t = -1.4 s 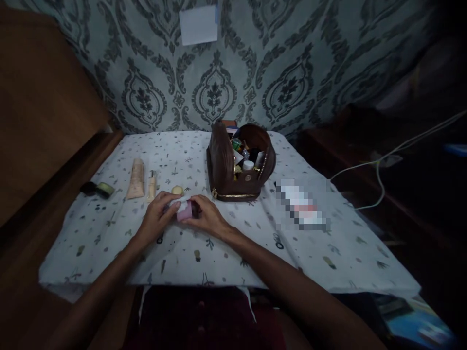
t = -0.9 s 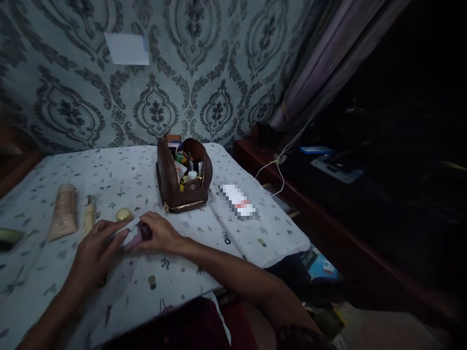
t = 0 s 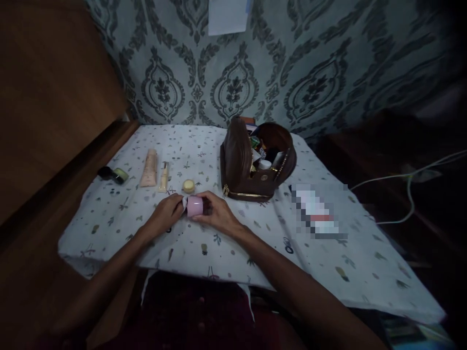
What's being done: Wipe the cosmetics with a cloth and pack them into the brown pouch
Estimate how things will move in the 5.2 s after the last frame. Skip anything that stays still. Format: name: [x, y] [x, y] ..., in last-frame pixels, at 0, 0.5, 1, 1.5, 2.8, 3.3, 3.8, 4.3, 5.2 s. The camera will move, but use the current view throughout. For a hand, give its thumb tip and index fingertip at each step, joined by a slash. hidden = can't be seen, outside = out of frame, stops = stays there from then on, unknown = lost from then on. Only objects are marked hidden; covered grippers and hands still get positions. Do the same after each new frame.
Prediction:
pink cosmetic jar: [196, 206] [198, 204] [202, 200] [203, 201] [200, 205] [198, 209] [203, 204] [198, 210] [203, 196]
white wiping cloth: [185, 203] [188, 203] [196, 203] [189, 202] [188, 203] [190, 202] [192, 207] [187, 205] [187, 212]
left hand: [182, 203]/[183, 210] [187, 205]/[193, 196] [187, 212]/[200, 212] [180, 206]/[197, 197] [186, 204]/[194, 192] [186, 206]/[196, 195] [186, 217]/[196, 206] [185, 202]/[193, 203] [191, 202]/[190, 213]
right hand: [191, 219]/[195, 198] [192, 214]/[194, 194] [197, 211]/[197, 193] [200, 213]/[197, 191] [195, 219]/[194, 193] [194, 222]/[191, 197] [197, 215]/[196, 196] [202, 222]/[195, 199] [199, 212]/[206, 192]

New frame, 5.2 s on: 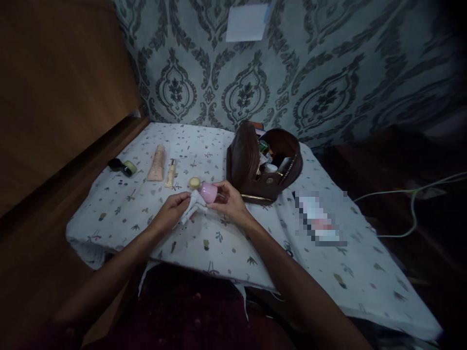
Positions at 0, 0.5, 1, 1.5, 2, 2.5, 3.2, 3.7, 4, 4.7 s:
pink cosmetic jar: [209, 193] [208, 193] [273, 151] [284, 137] [281, 143] [280, 149] [286, 132] [269, 151] [268, 158] [264, 160]
white wiping cloth: [193, 206] [191, 204] [214, 191] [236, 178] [257, 166] [254, 167] [254, 156] [249, 155] stops
right hand: [205, 207]/[212, 189] [208, 207]/[210, 186] [282, 159]/[285, 134] [286, 140]/[294, 124] [286, 145]/[286, 132] [285, 154]/[283, 140] [290, 137]/[294, 123] [276, 154]/[272, 144] [272, 159]/[269, 152] [269, 161]/[262, 149]

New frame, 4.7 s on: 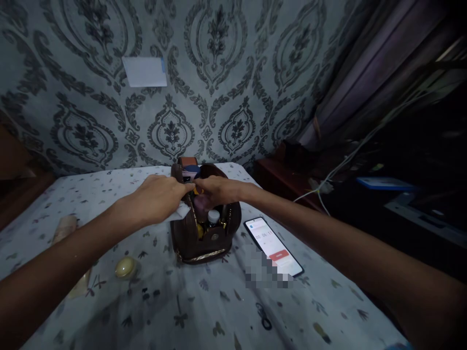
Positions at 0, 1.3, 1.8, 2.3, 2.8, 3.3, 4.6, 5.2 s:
white wiping cloth: [181, 210] [168, 220] hidden hidden hidden outside [134, 313] [131, 317]
green jar with dark lid: outside outside outside outside [52, 300] [121, 306] [149, 290] [149, 289]
left hand: [172, 193]/[191, 190] [160, 202]/[172, 182] [100, 274]/[112, 266] [22, 336]/[50, 310] outside/[1, 267] [91, 301]/[106, 328] [125, 334]/[139, 297] [121, 338]/[134, 303]
right hand: [205, 207]/[196, 194] [211, 205]/[209, 202] [203, 196]/[202, 199] [120, 308]/[115, 317] [118, 326]/[110, 336] outside/[97, 309] [126, 337]/[140, 307] [130, 339]/[138, 308]

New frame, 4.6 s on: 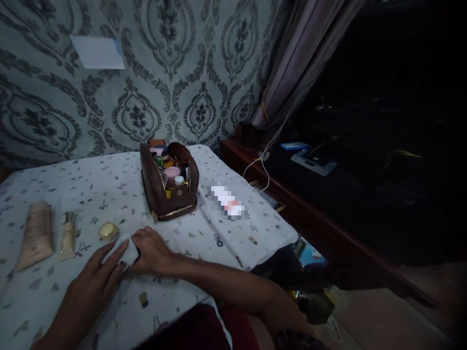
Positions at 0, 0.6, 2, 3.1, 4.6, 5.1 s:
white wiping cloth: [124, 253] [122, 254] [111, 265] [90, 280] [109, 264] [134, 245]
green jar with dark lid: [136, 251] [136, 249] [129, 253] [121, 257] [130, 235] [151, 210]
left hand: [119, 265]/[127, 243] [115, 265]/[123, 247] [86, 286]/[113, 263] [97, 242]/[117, 265] [121, 241]/[117, 249] [140, 225]/[144, 223]
right hand: [120, 273]/[129, 253] [124, 273]/[127, 254] [120, 275]/[111, 246] [102, 283]/[103, 251] [121, 252]/[123, 229] [151, 216]/[151, 194]

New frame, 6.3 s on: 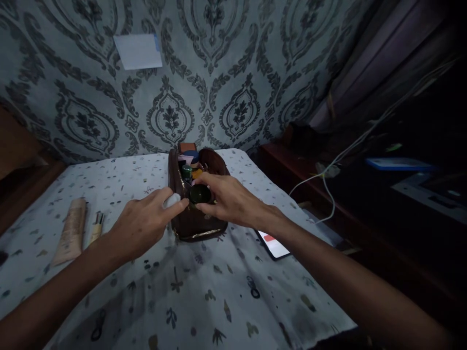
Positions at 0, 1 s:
right hand: [198, 204]/[194, 188] [195, 205]/[199, 208]

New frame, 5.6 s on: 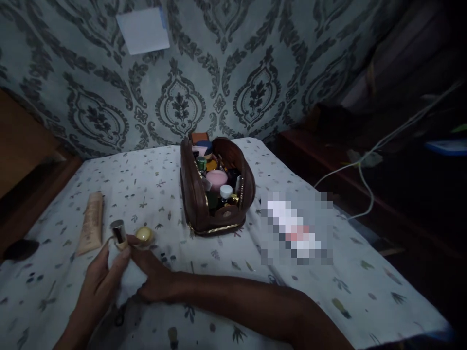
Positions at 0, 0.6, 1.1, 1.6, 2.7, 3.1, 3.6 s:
white wiping cloth: hidden [128, 277] [126, 292] [123, 286] [117, 274] hidden hidden
slim cream tube with metallic cap: [121, 241] [122, 242] [137, 236] [140, 240] [173, 252] [281, 206] [231, 166]
right hand: [111, 295]/[107, 270] [116, 274]/[123, 278] [126, 255]/[120, 259] [130, 253]/[133, 258] [191, 248]/[185, 239] [325, 201]/[298, 203] [235, 154]/[232, 161]

